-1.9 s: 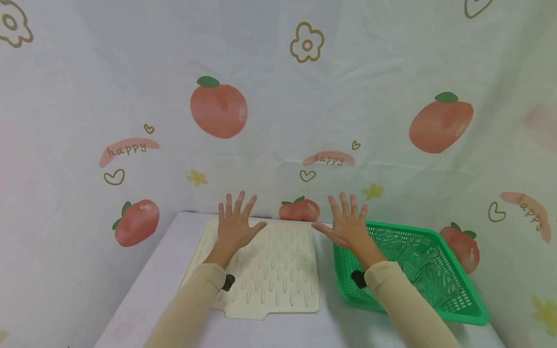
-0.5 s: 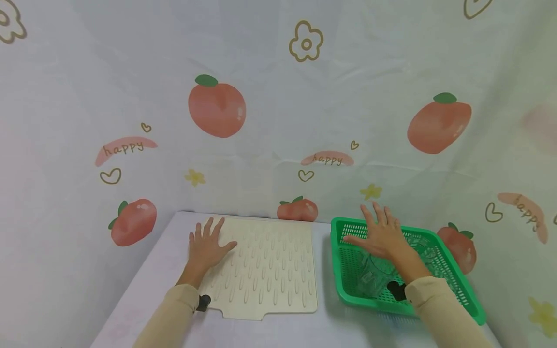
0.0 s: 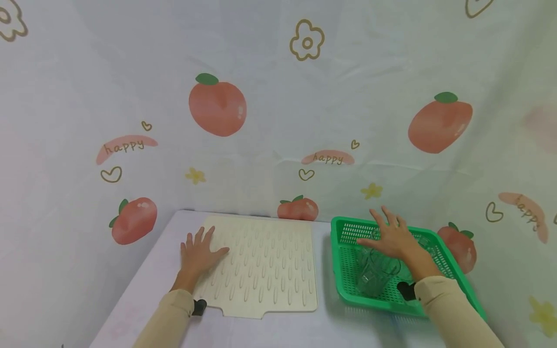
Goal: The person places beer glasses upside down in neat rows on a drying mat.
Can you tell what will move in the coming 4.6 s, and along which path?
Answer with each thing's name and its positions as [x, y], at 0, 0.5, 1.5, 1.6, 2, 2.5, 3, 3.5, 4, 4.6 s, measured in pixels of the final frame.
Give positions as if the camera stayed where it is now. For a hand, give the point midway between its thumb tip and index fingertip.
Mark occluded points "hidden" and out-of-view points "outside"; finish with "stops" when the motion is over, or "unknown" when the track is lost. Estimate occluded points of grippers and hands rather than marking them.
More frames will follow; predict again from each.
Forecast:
clear glass beer mug: [372, 253] [372, 253] [372, 248] [372, 247] [373, 243] [375, 230] [365, 218] [349, 213] [331, 212] [307, 214]
right hand: [364, 228] [366, 231] [372, 237] [372, 237] [373, 232] [373, 217] [364, 204] [352, 199] [341, 198] [321, 205]

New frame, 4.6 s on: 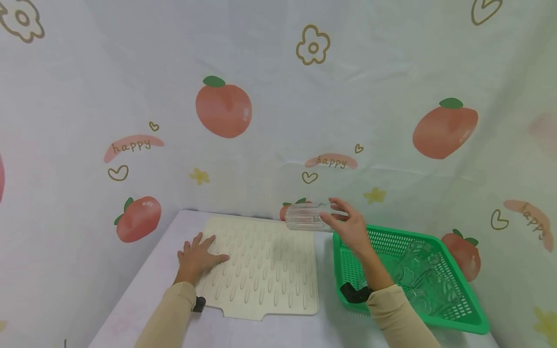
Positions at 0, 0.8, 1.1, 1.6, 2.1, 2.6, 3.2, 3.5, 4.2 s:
clear glass beer mug: [310, 217] [289, 222] [279, 225] [266, 230] [255, 230] [247, 229] [243, 229] [240, 230] [238, 234]
right hand: [324, 208] [304, 214] [294, 217] [282, 222] [271, 223] [261, 224] [256, 224] stops

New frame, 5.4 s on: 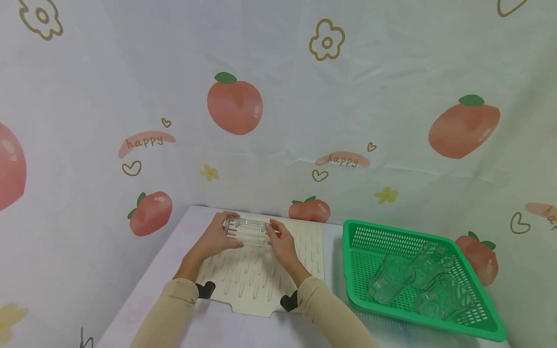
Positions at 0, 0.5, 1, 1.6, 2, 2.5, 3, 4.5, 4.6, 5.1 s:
clear glass beer mug: [248, 231] [247, 228] [248, 230] [247, 229] [246, 228] [242, 223] [244, 221] [229, 217] stops
left hand: [238, 232] [239, 230] [241, 232] [241, 228] [242, 226] [230, 221] [215, 240] [218, 249] stops
right hand: [265, 224] [259, 220] [251, 225] [249, 228] [249, 229] [252, 228] [255, 226] [242, 221] stops

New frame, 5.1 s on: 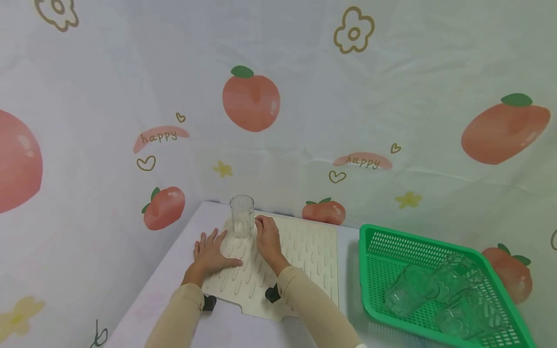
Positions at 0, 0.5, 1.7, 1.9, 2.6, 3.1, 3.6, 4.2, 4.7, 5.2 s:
right hand: [252, 221] [251, 221] [257, 221] [262, 220] [287, 226] [314, 229] [344, 239] [387, 256] [402, 273] [401, 280]

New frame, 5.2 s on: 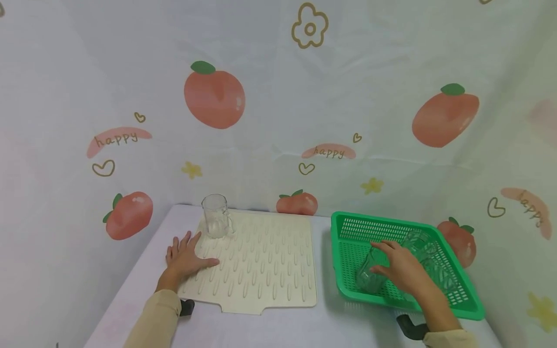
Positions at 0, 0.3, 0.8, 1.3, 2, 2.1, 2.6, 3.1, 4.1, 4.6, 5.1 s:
clear glass beer mug: [374, 269] [375, 268] [372, 269] [369, 268] [370, 241] [366, 237] [351, 230] [331, 227] [290, 221] [277, 224] [275, 222]
right hand: [370, 260] [369, 261] [367, 259] [368, 255] [377, 233] [379, 230] [370, 223] [349, 218] [308, 211] [297, 213] [294, 214]

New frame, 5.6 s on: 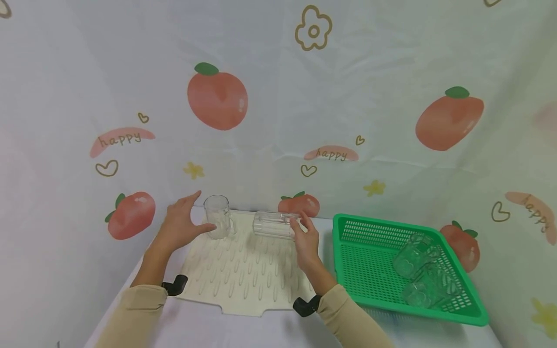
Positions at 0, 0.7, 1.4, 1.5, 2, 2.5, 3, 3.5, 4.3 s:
clear glass beer mug: [277, 225] [273, 226] [272, 226] [271, 227] [272, 228] [272, 228] [270, 229] [270, 228] [282, 214]
left hand: [203, 211] [262, 219] [264, 226] [264, 228] [264, 230] [266, 231] [267, 225] [268, 224] [206, 201]
right hand: [295, 216] [295, 216] [292, 215] [292, 216] [288, 212] [271, 222] [274, 227] [276, 228] [291, 218]

